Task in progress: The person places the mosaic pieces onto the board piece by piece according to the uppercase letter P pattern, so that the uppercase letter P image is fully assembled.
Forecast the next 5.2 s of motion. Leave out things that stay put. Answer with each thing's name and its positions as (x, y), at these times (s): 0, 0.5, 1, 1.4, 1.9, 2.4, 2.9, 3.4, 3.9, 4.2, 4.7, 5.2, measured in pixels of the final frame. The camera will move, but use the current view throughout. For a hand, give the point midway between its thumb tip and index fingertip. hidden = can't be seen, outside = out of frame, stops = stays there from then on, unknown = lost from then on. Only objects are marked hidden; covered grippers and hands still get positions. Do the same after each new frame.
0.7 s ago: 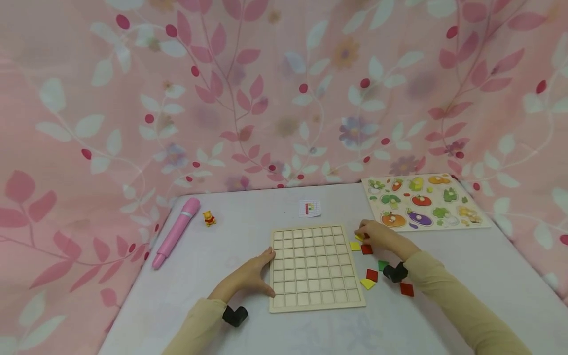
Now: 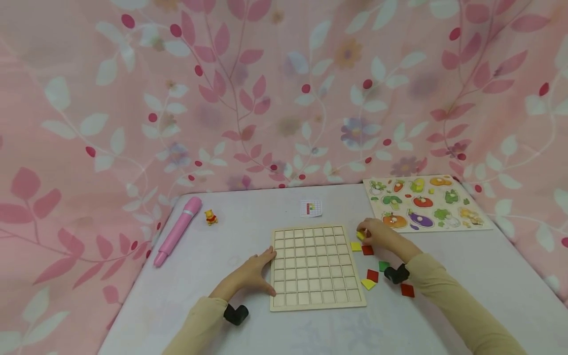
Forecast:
yellow square mosaic tile: (360, 236) (354, 234) (340, 232) (329, 235) (323, 238) (319, 240) stops
right hand: (358, 239) (350, 238) (338, 235) (326, 237) (320, 239) (317, 240) (316, 242) (316, 243) (318, 235) (342, 227) (375, 237) (383, 248)

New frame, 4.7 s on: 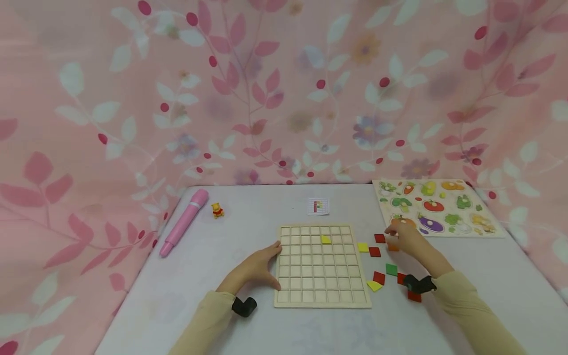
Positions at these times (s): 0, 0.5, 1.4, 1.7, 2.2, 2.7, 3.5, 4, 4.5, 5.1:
orange square mosaic tile: (392, 248) (393, 246) (374, 237) (354, 232) (339, 231) (328, 230) (318, 239) stops
right hand: (385, 239) (392, 250) (372, 241) (353, 235) (337, 233) (325, 233) (314, 241) stops

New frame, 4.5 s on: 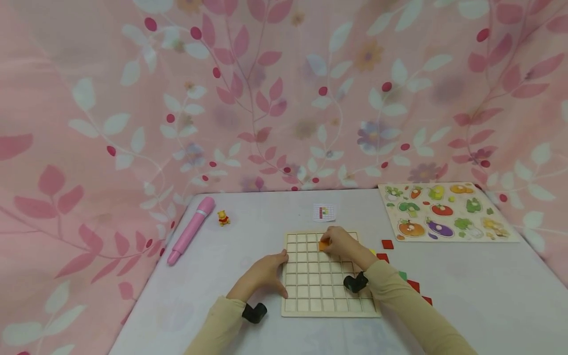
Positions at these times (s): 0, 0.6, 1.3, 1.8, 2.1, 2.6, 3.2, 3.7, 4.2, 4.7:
red square mosaic tile: (387, 244) (387, 244) (387, 244) (387, 244) (387, 244) (388, 244) (388, 244) (383, 238) (370, 238) (353, 232)
right hand: (320, 248) (319, 247) (360, 225) (384, 235) (388, 243) (386, 249) (385, 249) (379, 239) (365, 241) (348, 235)

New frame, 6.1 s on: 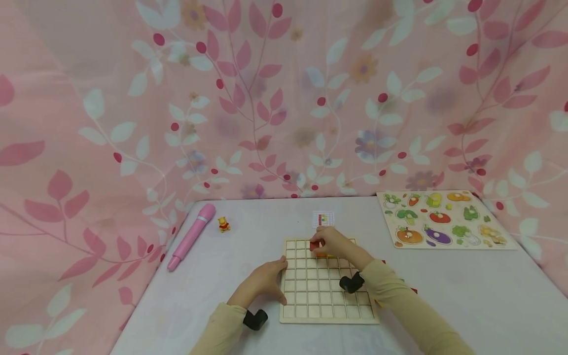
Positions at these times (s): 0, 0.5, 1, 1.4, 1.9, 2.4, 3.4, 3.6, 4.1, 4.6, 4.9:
red square mosaic tile: (381, 265) (381, 265) (381, 265) (381, 265) (381, 265) (380, 264) (376, 260) (370, 259) (356, 255) (340, 253) (330, 255)
right hand: (309, 248) (307, 255) (307, 256) (316, 238) (366, 246) (377, 266) (372, 265) (366, 264) (351, 260) (335, 258) (325, 258)

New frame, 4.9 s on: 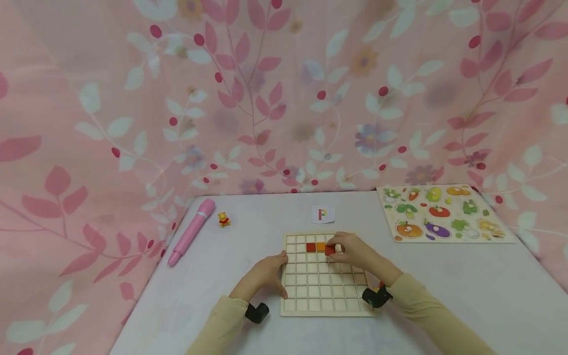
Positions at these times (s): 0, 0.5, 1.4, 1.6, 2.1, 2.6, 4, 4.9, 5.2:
red square mosaic tile: (330, 250) (316, 251) (312, 257) stops
right hand: (325, 253) (311, 255) (308, 260) (308, 260) (307, 260) (311, 254) (380, 265) (382, 289) (381, 290)

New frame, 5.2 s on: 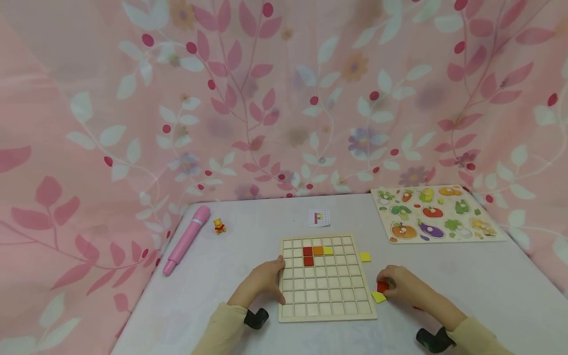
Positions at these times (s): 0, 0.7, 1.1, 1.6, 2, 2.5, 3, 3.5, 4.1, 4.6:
red square mosaic tile: (382, 286) (377, 272) (372, 264) (365, 257) (354, 254) (342, 255) (323, 259) (313, 263) (311, 270) (311, 271)
right hand: (378, 292) (372, 277) (368, 268) (361, 260) (350, 257) (336, 258) (319, 264) (308, 268) (307, 274) (305, 273)

